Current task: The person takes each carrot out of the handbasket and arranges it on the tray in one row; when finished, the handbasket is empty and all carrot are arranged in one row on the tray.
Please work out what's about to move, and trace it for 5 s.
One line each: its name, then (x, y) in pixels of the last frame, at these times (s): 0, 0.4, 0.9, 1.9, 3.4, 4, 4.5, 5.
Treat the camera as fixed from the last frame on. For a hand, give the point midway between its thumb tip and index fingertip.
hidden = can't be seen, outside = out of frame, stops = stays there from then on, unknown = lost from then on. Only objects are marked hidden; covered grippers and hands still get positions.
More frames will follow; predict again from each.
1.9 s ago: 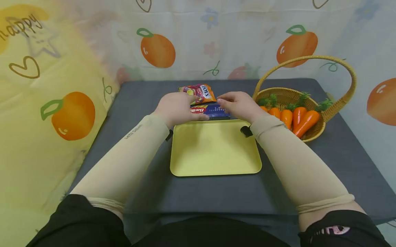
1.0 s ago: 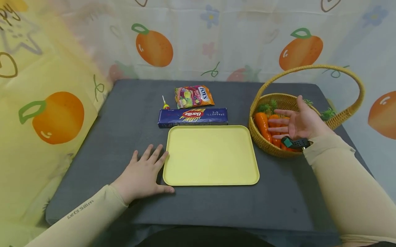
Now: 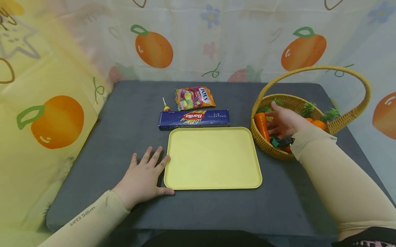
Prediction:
orange toy carrot: (262, 126) (262, 125) (270, 121) (223, 142) (177, 162) (189, 162) stops
right hand: (264, 108) (261, 115) (267, 109) (223, 127) (180, 143) (252, 102) (297, 104) (294, 104)

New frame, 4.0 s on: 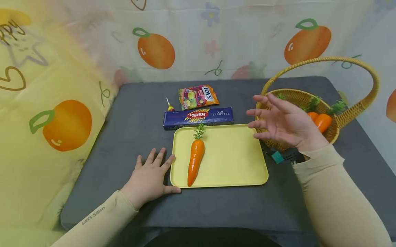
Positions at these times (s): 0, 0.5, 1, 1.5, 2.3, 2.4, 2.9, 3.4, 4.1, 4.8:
orange toy carrot: (285, 126) (285, 126) (285, 126) (271, 123) (268, 122) (267, 122) (271, 116) (286, 121) (236, 153) (208, 156)
right hand: (254, 97) (302, 98) (299, 98) (282, 97) (264, 116) (264, 116) (267, 108) (284, 112) (233, 142) (204, 146)

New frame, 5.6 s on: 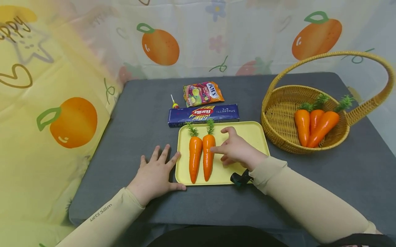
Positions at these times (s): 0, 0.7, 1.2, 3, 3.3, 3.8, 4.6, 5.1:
orange toy carrot: (303, 126) (303, 126) (303, 126) (278, 108) (278, 107) (282, 102) (285, 120) (252, 142)
right hand: (213, 140) (276, 95) (325, 88) (278, 97) (281, 96) (281, 92) (285, 106) (248, 127)

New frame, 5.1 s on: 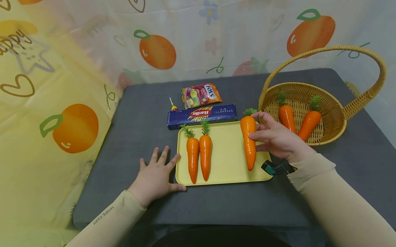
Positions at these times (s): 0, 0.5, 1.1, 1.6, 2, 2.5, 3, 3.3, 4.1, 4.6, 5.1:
orange toy carrot: (249, 141) (224, 149) (224, 155) stops
red-orange toy carrot: (287, 119) (287, 119) (287, 119) (287, 119) (287, 119) (287, 119) (287, 119) (287, 119) (278, 121) (272, 120) (275, 115)
right hand: (245, 126) (219, 136) (216, 144) (218, 142) (230, 129) (275, 96) (296, 94) (299, 94) (277, 106) (266, 113) (269, 105)

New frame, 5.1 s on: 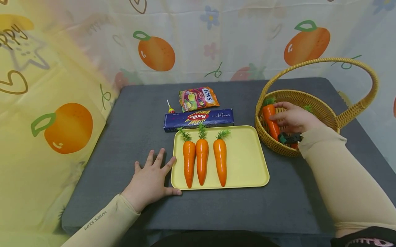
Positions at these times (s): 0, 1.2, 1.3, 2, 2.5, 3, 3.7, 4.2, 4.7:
red-orange toy carrot: (272, 121) (270, 128) (266, 131) (240, 156) (235, 159) stops
orange toy carrot: (306, 132) (306, 132) (306, 132) (306, 132) (306, 132) (306, 132) (306, 132) (306, 132) (294, 130)
right hand: (266, 111) (271, 112) (266, 116) (235, 143) (232, 146) (248, 127) (321, 103) unknown

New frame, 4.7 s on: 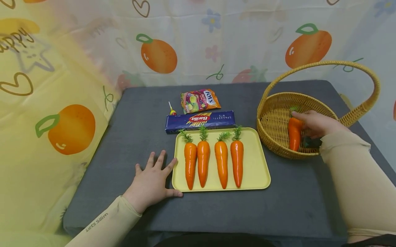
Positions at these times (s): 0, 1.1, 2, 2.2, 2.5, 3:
orange toy carrot: (295, 132) (275, 126) (296, 120) (301, 126) (291, 140) (260, 159)
right hand: (294, 114) (268, 117) (285, 104) (286, 108) (276, 121) (252, 144)

